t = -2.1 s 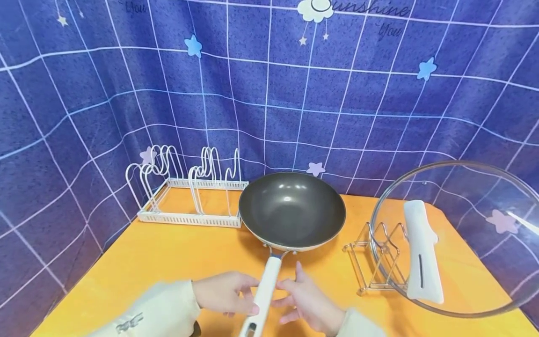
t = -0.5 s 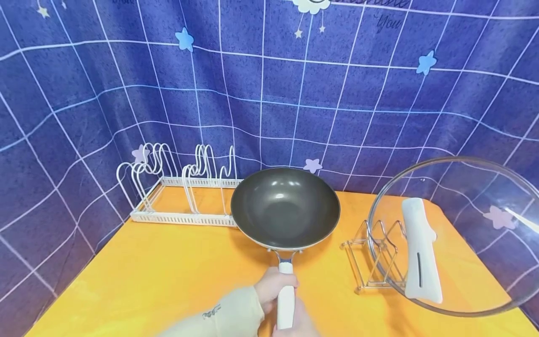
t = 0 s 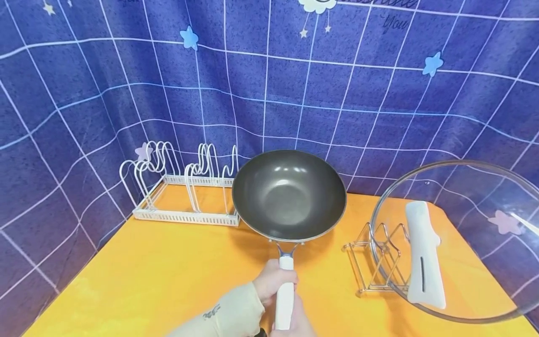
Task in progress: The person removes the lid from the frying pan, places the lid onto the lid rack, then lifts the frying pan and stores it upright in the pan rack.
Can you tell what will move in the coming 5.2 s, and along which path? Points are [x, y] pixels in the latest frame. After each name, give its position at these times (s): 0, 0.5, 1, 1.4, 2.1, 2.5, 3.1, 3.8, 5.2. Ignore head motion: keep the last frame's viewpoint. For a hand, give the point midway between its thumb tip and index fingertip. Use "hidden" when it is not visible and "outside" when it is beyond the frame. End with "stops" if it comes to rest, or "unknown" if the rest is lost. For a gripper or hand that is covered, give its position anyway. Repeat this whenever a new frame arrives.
white frying pan with dark interior: [289, 199] [291, 177] [295, 163] [291, 159] [296, 138] [293, 129] [287, 109] [293, 111] [225, 99]
left hand: [291, 278] [290, 260] [291, 251] [285, 252] [289, 245] [293, 241] [294, 232] [287, 228] [259, 217]
right hand: [266, 309] [272, 291] [270, 304] [263, 303] [263, 296] [271, 286] [274, 278] [266, 267] [250, 257]

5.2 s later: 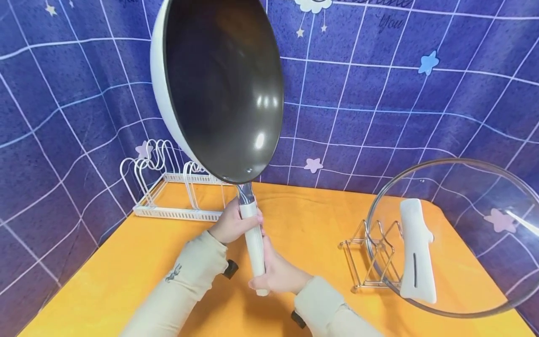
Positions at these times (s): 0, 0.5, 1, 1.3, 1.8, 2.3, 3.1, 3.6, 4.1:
white frying pan with dark interior: [221, 98] [208, 94] [219, 83] [204, 84] [187, 90] [192, 96] [195, 104] [197, 110] [198, 116]
left hand: [255, 214] [245, 205] [239, 190] [231, 194] [216, 206] [216, 214] [218, 217] stops
right hand: [246, 253] [240, 250] [232, 237] [223, 241] [207, 262] [203, 270] [206, 275] [204, 276] [206, 279]

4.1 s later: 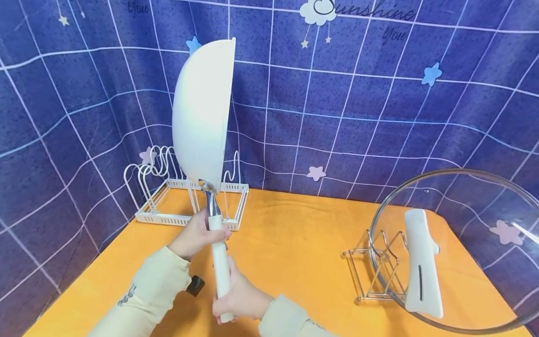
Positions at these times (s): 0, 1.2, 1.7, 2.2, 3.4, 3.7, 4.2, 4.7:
white frying pan with dark interior: [203, 124] [202, 131] [205, 136] [206, 134] [209, 137] [212, 140] [215, 143] [217, 145]

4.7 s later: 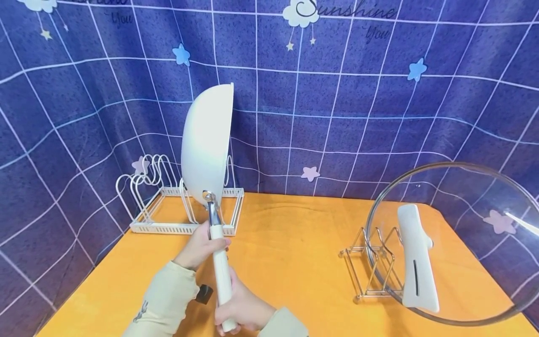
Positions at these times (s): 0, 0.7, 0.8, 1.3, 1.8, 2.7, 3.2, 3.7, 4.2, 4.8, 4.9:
white frying pan with dark interior: [206, 151] [206, 155] [206, 156] [206, 158] [206, 161] [209, 165] [211, 172] [211, 175] stops
left hand: [221, 234] [221, 237] [220, 237] [219, 239] [218, 241] [219, 246] [219, 251] stops
right hand: [208, 296] [206, 298] [207, 299] [207, 303] stops

